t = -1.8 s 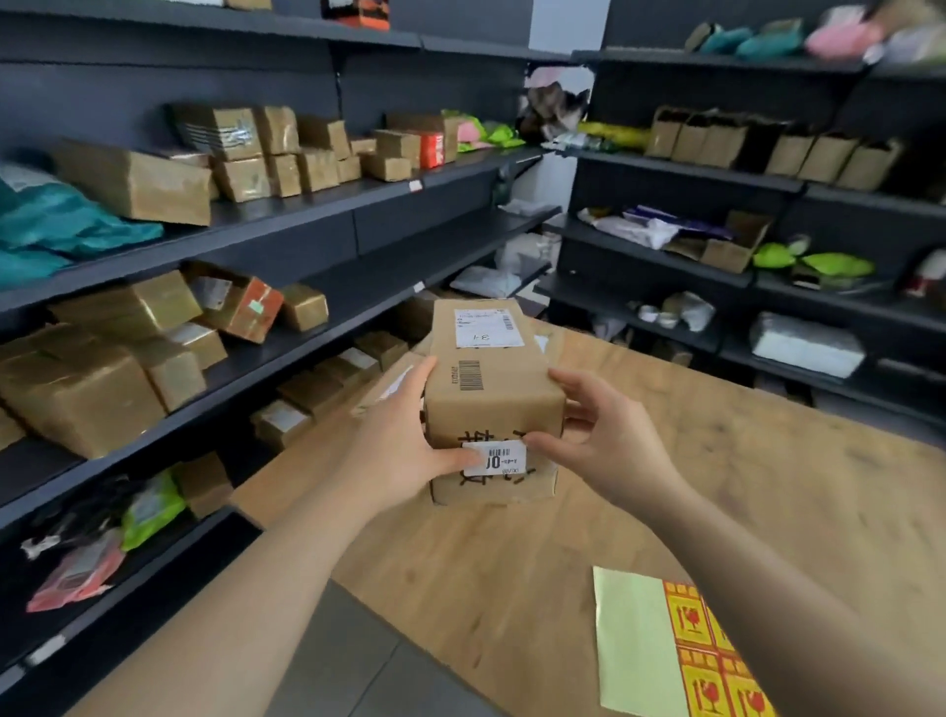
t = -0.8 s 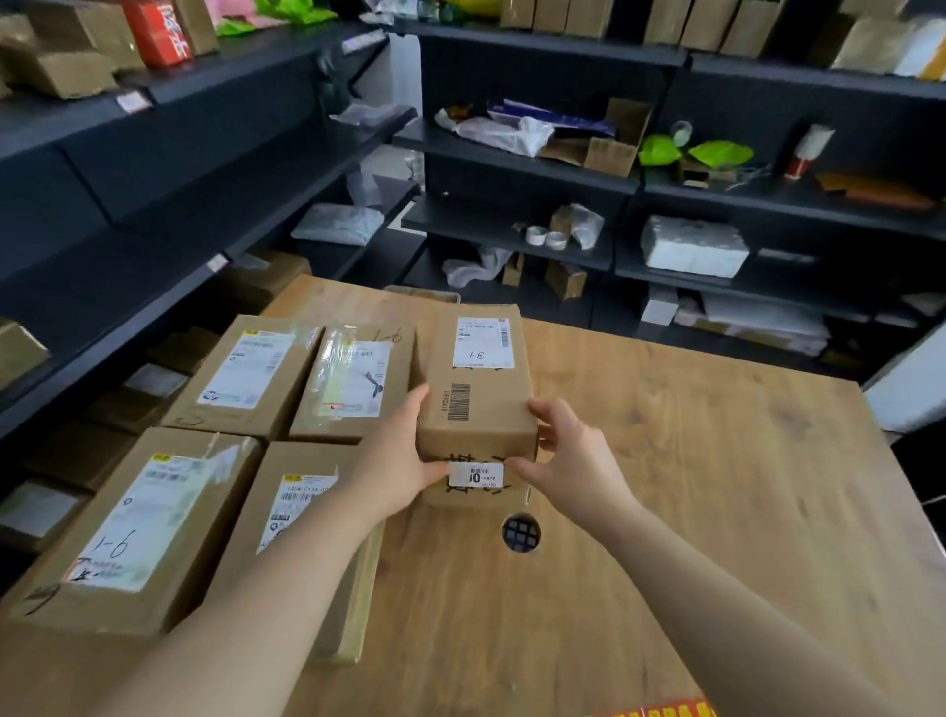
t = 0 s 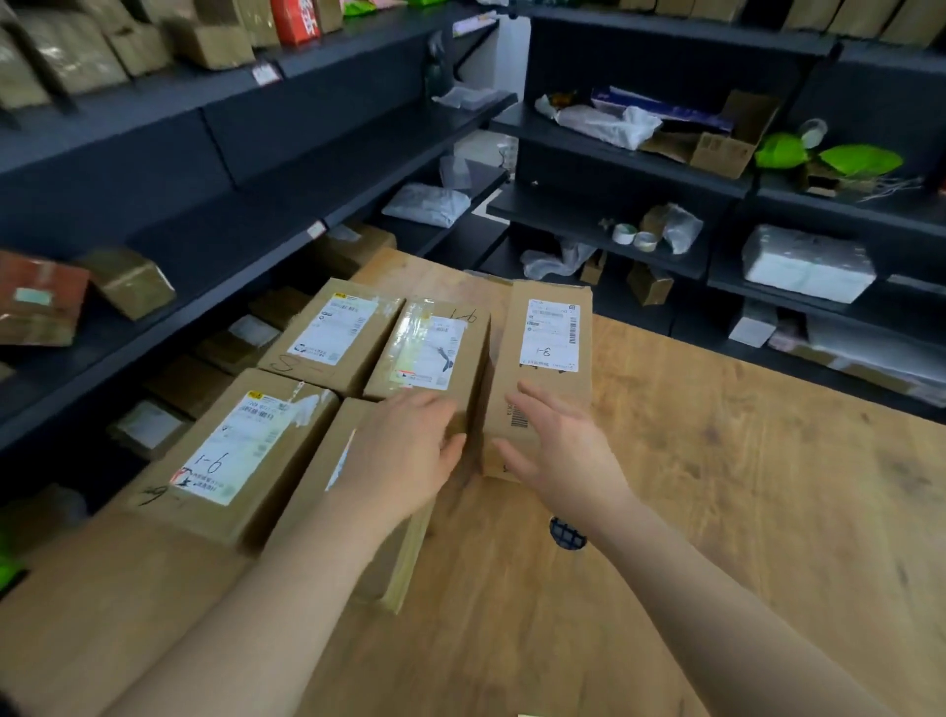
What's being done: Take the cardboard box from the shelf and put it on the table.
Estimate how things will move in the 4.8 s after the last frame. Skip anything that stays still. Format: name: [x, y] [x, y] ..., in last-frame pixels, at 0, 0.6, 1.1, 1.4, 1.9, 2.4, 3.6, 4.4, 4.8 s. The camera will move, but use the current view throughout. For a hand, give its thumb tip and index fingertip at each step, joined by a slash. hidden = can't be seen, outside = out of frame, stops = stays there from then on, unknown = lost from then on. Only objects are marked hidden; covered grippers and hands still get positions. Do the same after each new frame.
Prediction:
left hand: [465, 428]/[462, 401] outside unknown
right hand: [495, 437]/[505, 385] outside unknown

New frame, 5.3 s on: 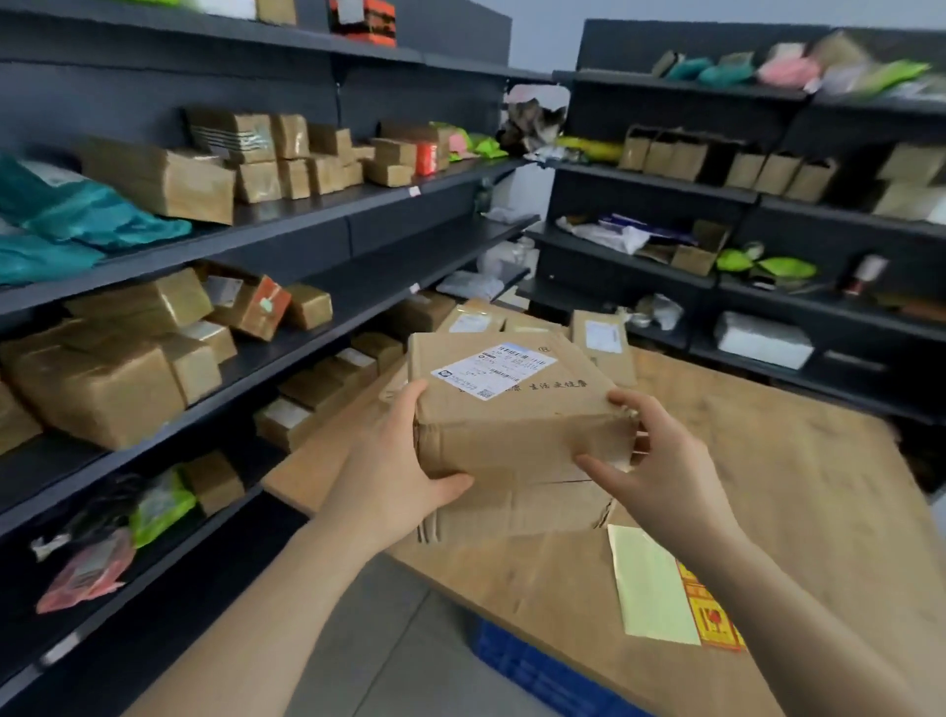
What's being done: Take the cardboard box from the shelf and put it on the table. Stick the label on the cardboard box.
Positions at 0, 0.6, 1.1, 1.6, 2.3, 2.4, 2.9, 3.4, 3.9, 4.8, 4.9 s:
large square cardboard box with slanted label: [514, 433] [627, 422] [615, 430] [602, 431] stops
yellow backing sheet of fragile stickers: [673, 591] [673, 591] [673, 591] [673, 591] [673, 591] [673, 591] [698, 594] [699, 614] [708, 644] [722, 651] [725, 652]
red and yellow fragile sticker: hidden [698, 557] [698, 557] [698, 557] [698, 557] [698, 557] [698, 557] [698, 557] [698, 557] [698, 557] [722, 609]
left hand: [476, 479]/[428, 372] [587, 442]/[568, 367] [583, 452]/[561, 393] [559, 461]/[543, 410] [622, 520]/[625, 495] [638, 554]/[637, 521] [667, 623]/[656, 572] [687, 588]/[661, 533] [684, 588]/[672, 562] [684, 570]/[689, 586] [686, 572]/[691, 589]
right hand: [579, 464]/[603, 399] [676, 451]/[702, 414] [671, 459]/[679, 432] [645, 479]/[650, 445] [705, 541]/[705, 514] [714, 572]/[716, 540] [733, 625]/[723, 589] [709, 580]/[703, 550] [714, 589]/[707, 576] [710, 576]/[709, 573] [712, 577]/[705, 571]

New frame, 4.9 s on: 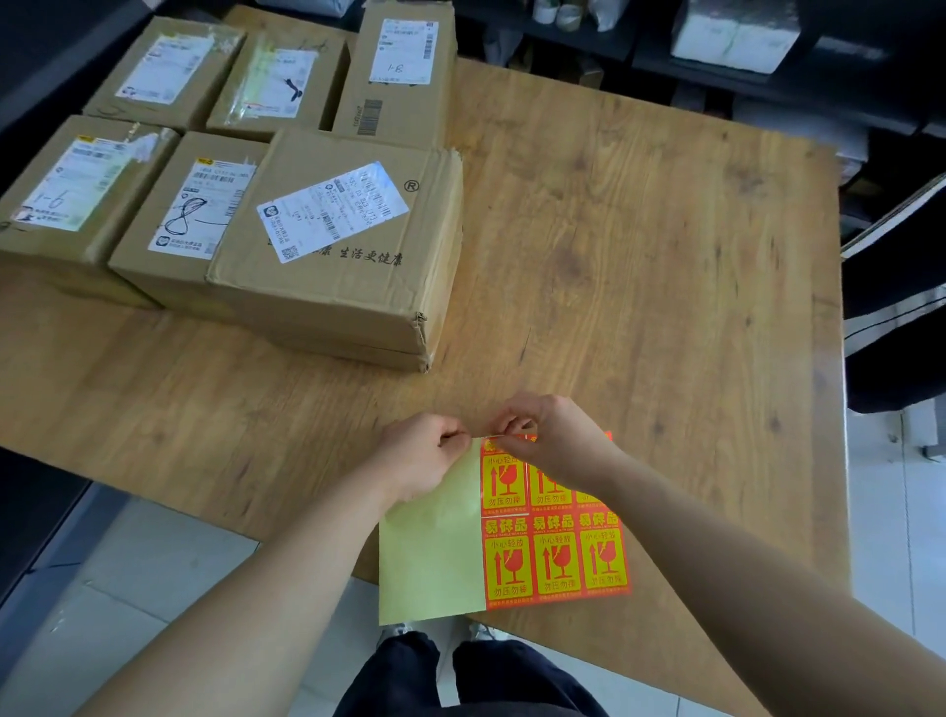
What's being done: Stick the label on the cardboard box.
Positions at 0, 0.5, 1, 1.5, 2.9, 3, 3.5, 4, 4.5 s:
large square cardboard box with slanted label: [340, 244] [340, 244] [340, 244] [340, 244] [331, 368] stops
yellow backing sheet of fragile stickers: [495, 525] [503, 521] [525, 490] [523, 481] stops
red and yellow fragile sticker: [504, 475] [503, 470] [561, 403] [492, 297] [434, 365] [420, 350] [388, 302] [396, 270] [400, 282]
left hand: [470, 433]/[469, 456] [459, 438]/[462, 430] [471, 420]/[491, 407] [308, 296]/[307, 278] [233, 362]/[225, 296] [249, 329]/[259, 293] [363, 286]/[363, 300] [382, 271]/[359, 243] [388, 272]/[359, 253]
right hand: [495, 440]/[486, 435] [507, 448]/[500, 446] [591, 384]/[583, 373] [523, 264]/[512, 251] [450, 321]/[427, 309] [426, 302]/[409, 284] [399, 241]/[409, 219] [414, 262]/[418, 277] [416, 273]/[428, 276]

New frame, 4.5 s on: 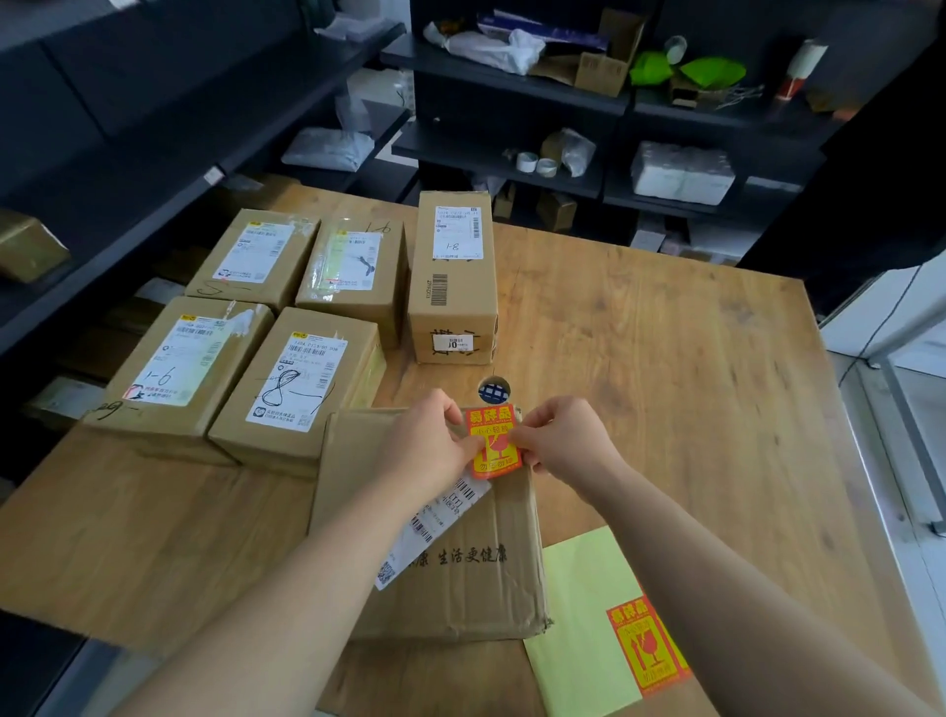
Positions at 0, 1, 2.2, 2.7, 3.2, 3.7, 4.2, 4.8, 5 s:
large square cardboard box with slanted label: [429, 522] [429, 522] [429, 522] [429, 522] [429, 522] [429, 522] [451, 511] [627, 348] [651, 325]
red and yellow fragile sticker: [494, 441] [498, 442] [501, 436] [483, 453] [503, 442] [727, 262] stops
left hand: [486, 435]/[462, 421] [484, 437]/[469, 427] [474, 492]/[476, 465] [427, 456]/[423, 405] [419, 459]/[421, 407] [395, 470]/[378, 412] [373, 505]/[331, 456] [601, 322]/[552, 284] [626, 302]/[583, 283]
right hand: [509, 433]/[520, 435] [510, 429]/[516, 422] [518, 482]/[516, 462] [470, 411]/[475, 374] [508, 393]/[509, 404] [512, 438]/[539, 410] [538, 522]/[559, 552] [713, 334]/[718, 364] [733, 307]/[739, 335]

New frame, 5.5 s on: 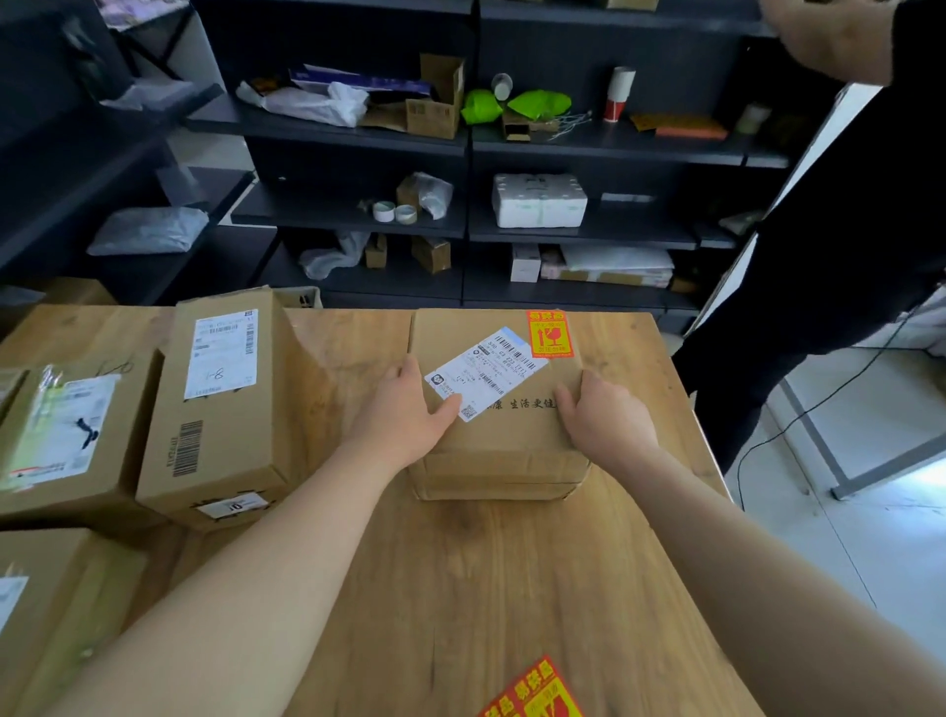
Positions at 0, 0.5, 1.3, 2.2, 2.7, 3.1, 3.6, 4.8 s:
long narrow cardboard box with barcode: [229, 402] [229, 402] [231, 471] outside stops
yellow backing sheet of fragile stickers: [535, 695] [535, 695] [535, 695] [535, 695] [535, 695] [535, 695] outside outside
left hand: [458, 390]/[411, 352] [288, 434]/[258, 391] [183, 589]/[166, 528] outside outside outside outside outside
right hand: [564, 381]/[581, 394] [374, 402]/[394, 391] [228, 536]/[272, 514] outside outside outside outside/[498, 675] outside

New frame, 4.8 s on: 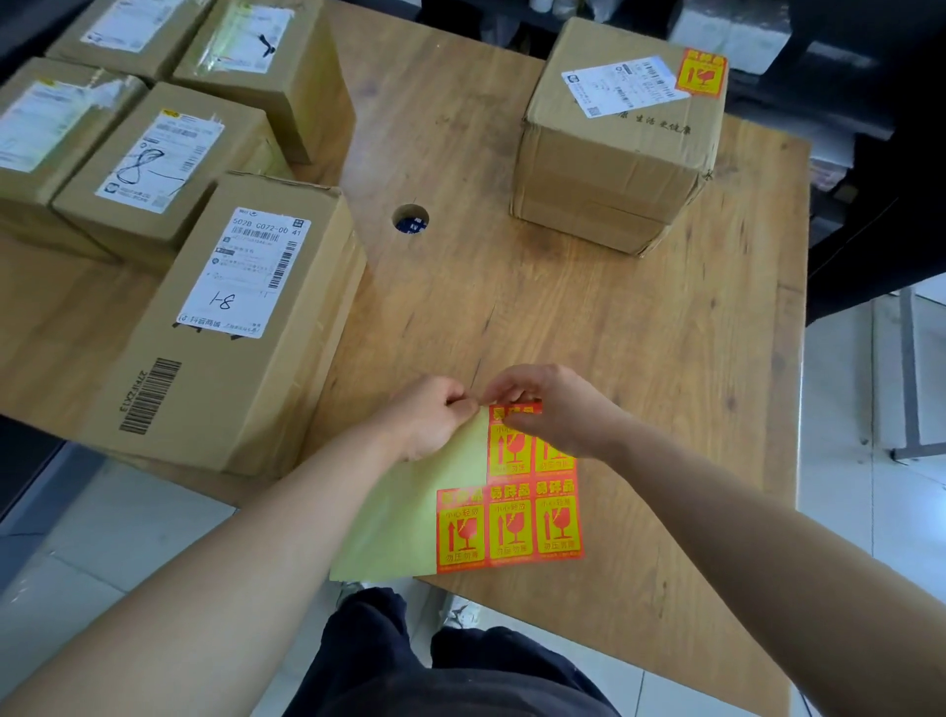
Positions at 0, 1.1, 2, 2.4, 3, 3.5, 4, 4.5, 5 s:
yellow backing sheet of fragile stickers: [466, 495] [458, 524] [475, 519] stops
red and yellow fragile sticker: [511, 442] [513, 480] [522, 475] [537, 473] [568, 466] [510, 408] [379, 311] [297, 240] [310, 169]
left hand: [478, 397]/[475, 420] [487, 424]/[491, 439] [492, 483]/[471, 452] [487, 507]/[470, 461] [487, 497]/[475, 457] [499, 388]/[494, 391] [346, 293]/[349, 312] [271, 239]/[259, 217] [280, 162]/[269, 142]
right hand: [509, 420]/[483, 403] [500, 447]/[500, 441] [525, 456]/[523, 455] [561, 464]/[562, 459] [604, 439]/[611, 441] [516, 366]/[514, 361] [394, 298]/[406, 321] [316, 232]/[314, 264] [332, 173]/[326, 199]

